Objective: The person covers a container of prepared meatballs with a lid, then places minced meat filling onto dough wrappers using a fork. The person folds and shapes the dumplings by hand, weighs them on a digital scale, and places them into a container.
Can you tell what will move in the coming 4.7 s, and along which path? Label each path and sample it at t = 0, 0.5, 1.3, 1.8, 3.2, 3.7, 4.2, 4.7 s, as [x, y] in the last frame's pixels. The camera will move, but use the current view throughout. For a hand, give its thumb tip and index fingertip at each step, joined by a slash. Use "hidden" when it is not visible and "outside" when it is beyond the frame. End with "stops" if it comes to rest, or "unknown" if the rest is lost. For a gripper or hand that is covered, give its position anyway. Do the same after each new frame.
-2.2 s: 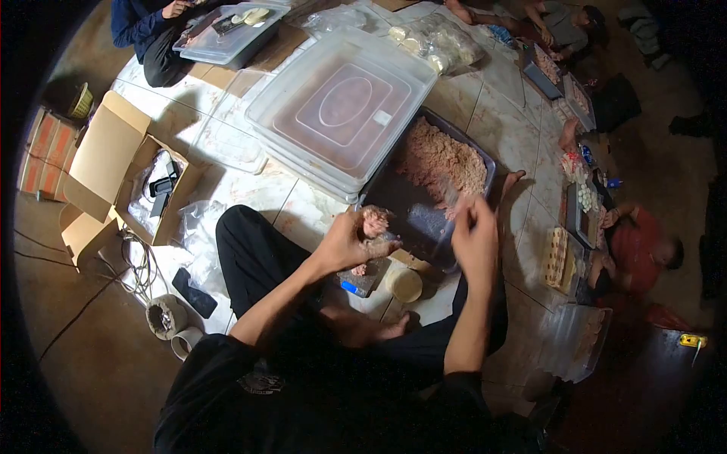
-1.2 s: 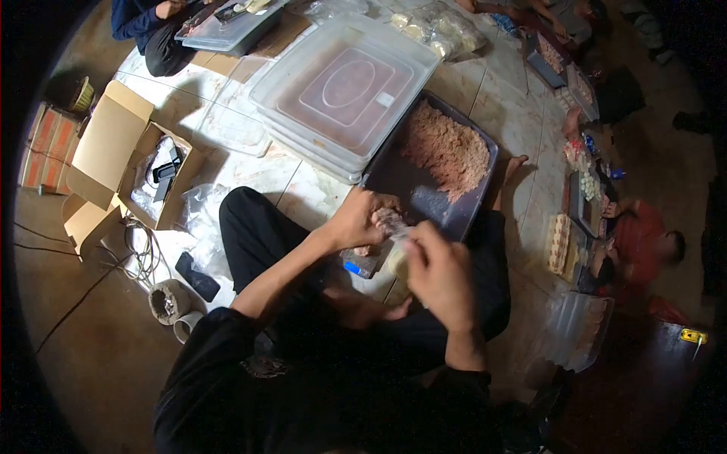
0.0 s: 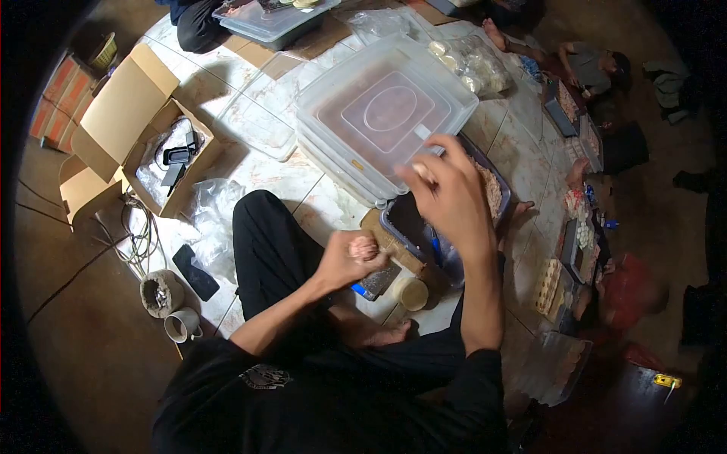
metal fork with blue handle: [434, 241] [434, 241] [444, 221] [449, 211] [455, 231] [482, 233] [477, 237] hidden
meat-filled dumpling: [421, 171] [396, 178] stops
meat-filled dumpling: [363, 247] [368, 217] [375, 187] [380, 168] stops
left hand: [389, 256]/[369, 257] [396, 237]/[382, 211] [343, 214]/[383, 226] [394, 200]/[422, 211] [429, 181]/[430, 199] [455, 214]/[428, 196] [444, 246]/[439, 237] [410, 309]/[417, 302]
right hand: [406, 167]/[419, 168] [395, 195]/[399, 158] [395, 160]/[403, 154] [448, 219]/[451, 220] [460, 249]/[461, 248] [486, 246]/[482, 246] [489, 235]/[488, 234] [467, 228]/[464, 233]

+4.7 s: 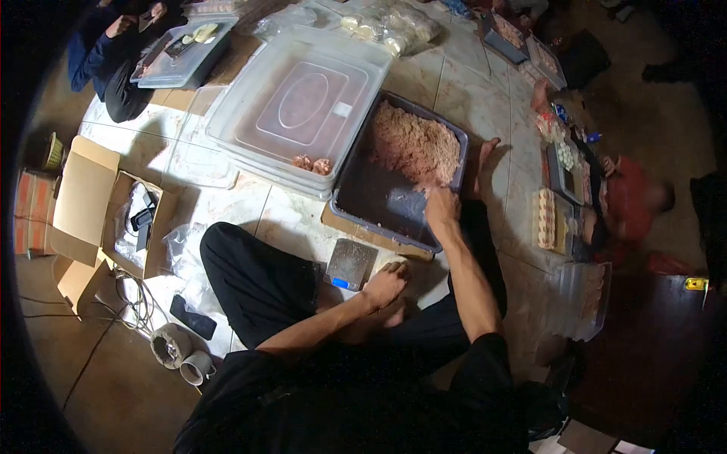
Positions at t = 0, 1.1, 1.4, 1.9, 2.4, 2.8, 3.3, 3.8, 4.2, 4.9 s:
metal fork with blue handle: hidden [392, 226] [398, 230] [371, 229] [368, 228] [366, 228] [367, 235] [391, 202] [423, 194] [396, 241]
round dumpling wrapper with meat filling: [395, 266] [372, 208] [362, 218] [343, 224] [332, 230] [341, 215] [340, 217] [358, 218] [365, 216] [357, 204]
left hand: [397, 289]/[403, 278] [383, 209]/[384, 205] [348, 191]/[365, 202] [316, 202]/[351, 206] [301, 213]/[327, 216] [311, 197]/[344, 198] [310, 198]/[339, 200] [337, 196]/[365, 205] [381, 225]/[372, 212] [390, 229]/[374, 204]
right hand: [428, 187]/[428, 194] [401, 242]/[398, 233] [411, 248]/[409, 238] [377, 245]/[377, 243] [382, 163]/[384, 161] [382, 237]/[382, 235] [384, 244]/[383, 242] [384, 215]/[391, 216] [418, 211]/[421, 206] [419, 242]/[415, 233]

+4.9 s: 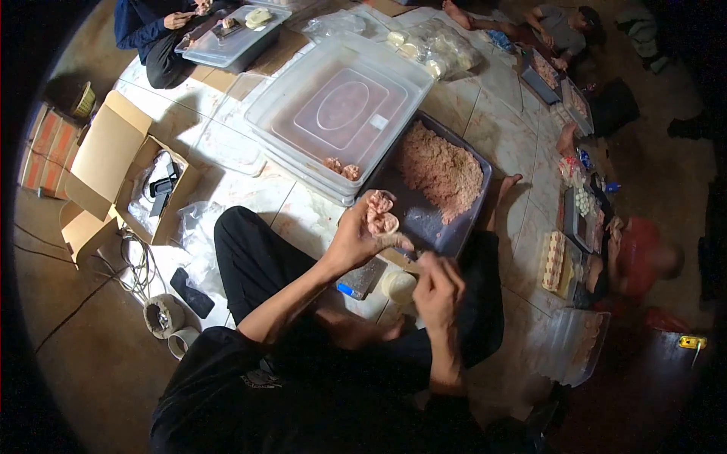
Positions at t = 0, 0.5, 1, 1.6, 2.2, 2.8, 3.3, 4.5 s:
metal fork with blue handle: [410, 255] [430, 249] [404, 262] [435, 252] [432, 252] [396, 244] hidden [396, 261]
round dumpling wrapper with meat filling: [381, 213] [382, 230] [381, 234] [373, 222] [380, 236] [375, 228] [379, 242] [378, 246]
left hand: [408, 243]/[396, 216] [399, 254]/[394, 228] [409, 252]/[390, 230] [391, 237]/[381, 235] [388, 240]/[381, 230] [383, 237]/[373, 232] [401, 254]/[387, 247] [386, 253]/[382, 238]
right hand: [432, 260]/[429, 251] [436, 266]/[436, 256] [423, 275]/[420, 265] [439, 266]/[440, 264] [443, 259]/[444, 259] [408, 249]/[412, 256] [450, 182]/[455, 178] [416, 269]/[417, 265]

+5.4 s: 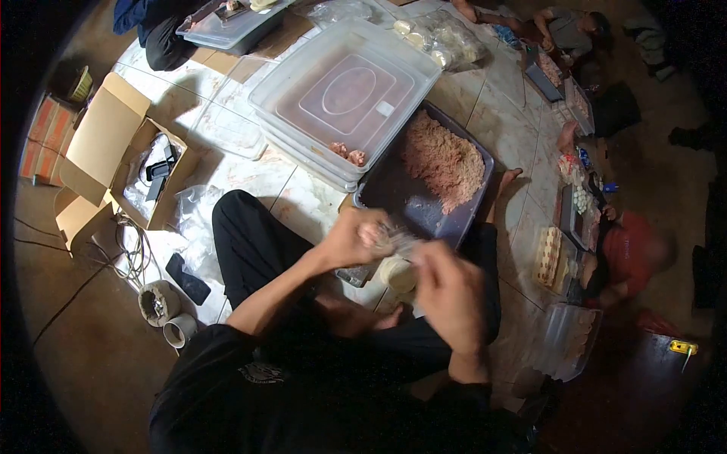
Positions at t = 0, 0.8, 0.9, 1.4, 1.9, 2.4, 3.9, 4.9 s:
metal fork with blue handle: [404, 245] hidden hidden hidden [426, 203] [423, 210] [380, 238] [422, 239]
round dumpling wrapper with meat filling: [374, 234] [362, 246] [360, 248] [355, 254] stops
round dumpling wrapper with meat filling: hidden hidden hidden hidden [405, 274] [353, 220] [362, 233] [377, 227]
left hand: [391, 237]/[376, 230] [373, 266]/[372, 240] [389, 281]/[390, 258] [398, 291]/[409, 279] [401, 285]/[406, 281] [349, 203]/[362, 206] [324, 192]/[370, 216] [398, 243]/[392, 212]
right hand: [433, 255]/[435, 253] [464, 208]/[463, 210] [454, 195]/[454, 196] [443, 196]/[441, 198] [439, 200]/[438, 200] [428, 224]/[425, 217] [386, 255]/[387, 249] [424, 255]/[425, 251]

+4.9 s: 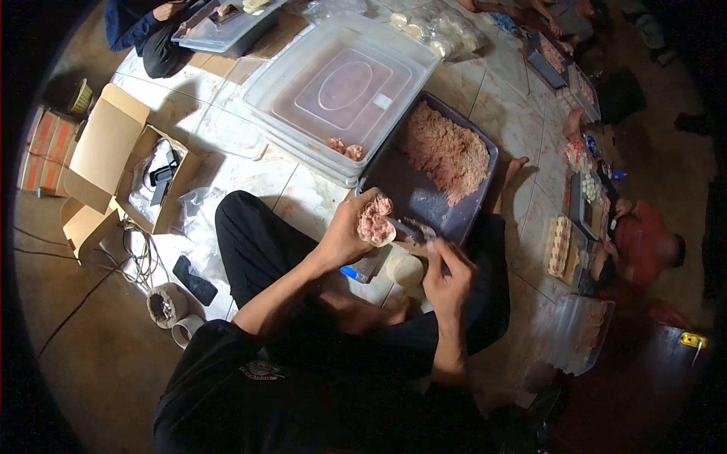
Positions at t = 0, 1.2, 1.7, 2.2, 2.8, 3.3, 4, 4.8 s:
metal fork with blue handle: [423, 233] [403, 248] [391, 244] [443, 186] [390, 242] [421, 240] [428, 201] hidden
round dumpling wrapper with meat filling: [358, 250] [358, 250] [358, 250] [358, 250] [358, 250] [358, 250] [358, 250] [369, 192]
round dumpling wrapper with meat filling: [376, 221] [382, 220] [383, 223] [356, 211] [381, 230] [383, 232] [343, 188] [320, 238]
left hand: [398, 238]/[391, 205] [405, 241]/[382, 225] [379, 234]/[372, 222] [375, 228]/[360, 216] [389, 244]/[388, 230] [399, 249]/[395, 228] [364, 207]/[350, 209] [340, 231]/[311, 245]
right hand: [426, 249]/[426, 245] [418, 263]/[416, 255] [405, 255]/[411, 258] [450, 193]/[451, 198] [412, 246]/[418, 247] [429, 257]/[436, 259] [430, 219]/[436, 224] [350, 200]/[361, 191]

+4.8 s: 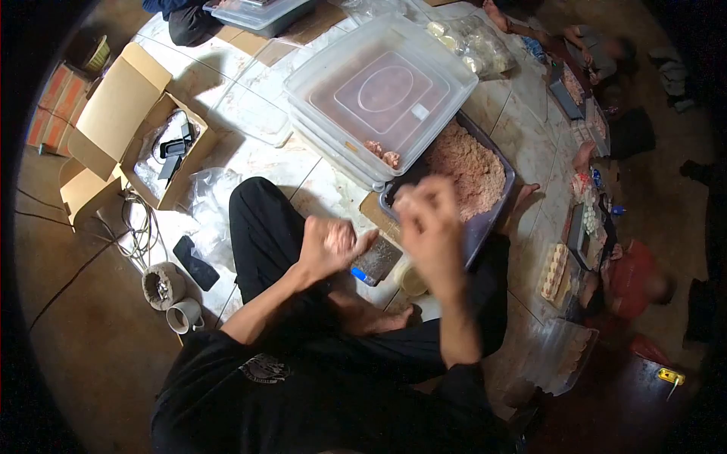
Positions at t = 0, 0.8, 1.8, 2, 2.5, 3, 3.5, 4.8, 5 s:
metal fork with blue handle: hidden hidden [430, 221] [431, 213] hidden hidden hidden [413, 235] [414, 231]
round dumpling wrapper with meat filling: [406, 202] [401, 148] stops
round dumpling wrapper with meat filling: [340, 238] [399, 230] [377, 254] stops
round dumpling wrapper with meat filling: hidden hidden hidden hidden hidden [423, 275] [388, 240] [388, 218] [381, 220]
left hand: [372, 237]/[341, 247] [420, 263]/[410, 226] [373, 252]/[367, 254] [411, 305]/[415, 294] [412, 297]/[415, 289] [419, 290]/[427, 283] [384, 225]/[398, 230] [368, 183]/[403, 210] [356, 183]/[399, 207]
right hand: [391, 210]/[402, 202] [415, 256]/[418, 212] [426, 228]/[433, 224] [428, 217]/[440, 212] [454, 188]/[455, 188] [450, 184]/[451, 186] [453, 185]/[455, 187] [421, 252]/[423, 252] [419, 250]/[421, 249]

